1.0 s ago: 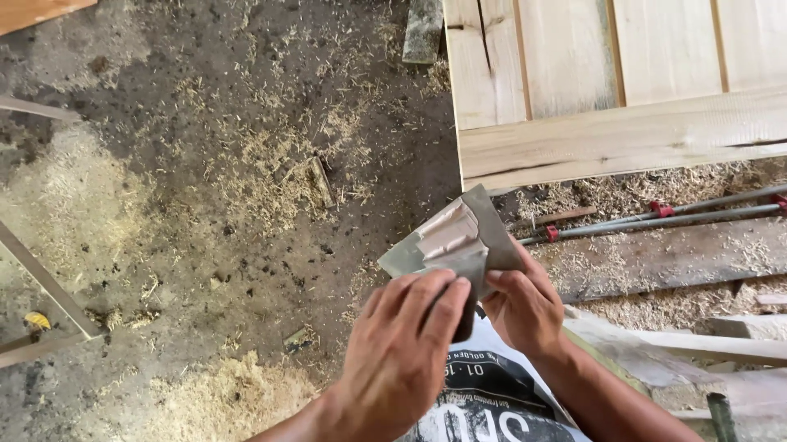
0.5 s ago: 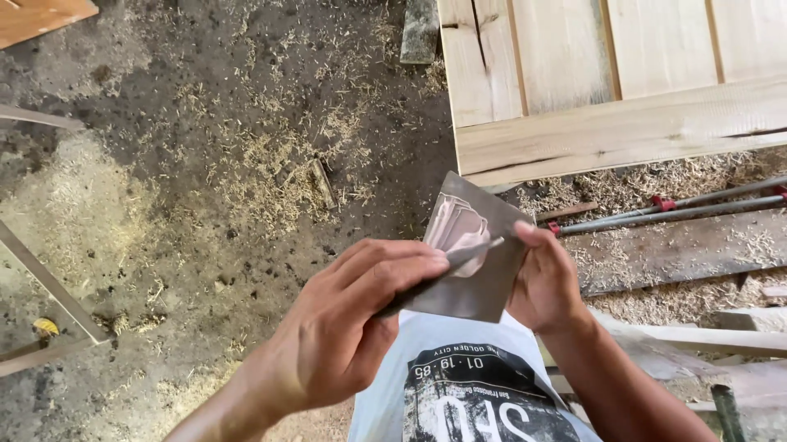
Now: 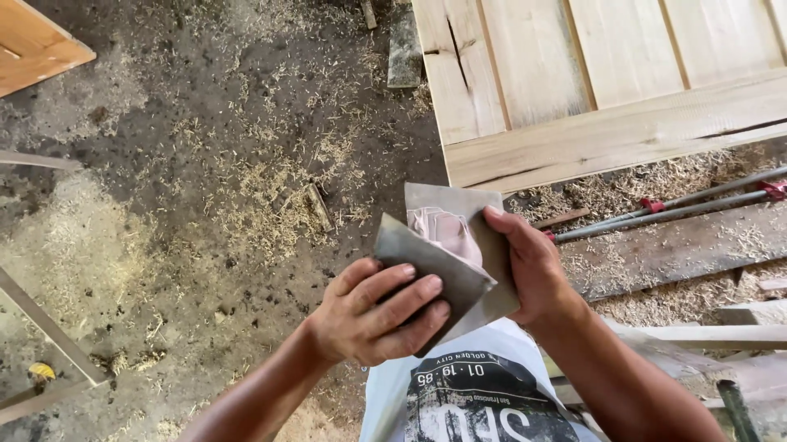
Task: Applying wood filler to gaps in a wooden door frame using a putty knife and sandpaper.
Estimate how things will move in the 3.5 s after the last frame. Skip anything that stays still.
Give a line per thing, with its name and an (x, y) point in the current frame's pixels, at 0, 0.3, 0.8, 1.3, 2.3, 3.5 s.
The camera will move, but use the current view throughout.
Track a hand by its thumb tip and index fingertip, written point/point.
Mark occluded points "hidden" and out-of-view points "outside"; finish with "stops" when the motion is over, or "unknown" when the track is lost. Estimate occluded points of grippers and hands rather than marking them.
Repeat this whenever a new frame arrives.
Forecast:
small dark metal scraper: (430, 279) (378, 265) (356, 237) (390, 263) (424, 283) (467, 280)
metal scraper plate with pink filler: (469, 248) (476, 259) (474, 275) (451, 277) (450, 256) (519, 279)
left hand: (434, 317)/(447, 313) (399, 293)/(394, 279) (341, 231)/(349, 214) (377, 254)/(387, 242) (417, 318)/(425, 311) (454, 303)/(486, 284)
right hand: (496, 212)/(459, 226) (516, 211)/(483, 220) (494, 223)/(483, 231) (440, 227)/(440, 240) (468, 244)/(432, 258) (545, 242)/(537, 245)

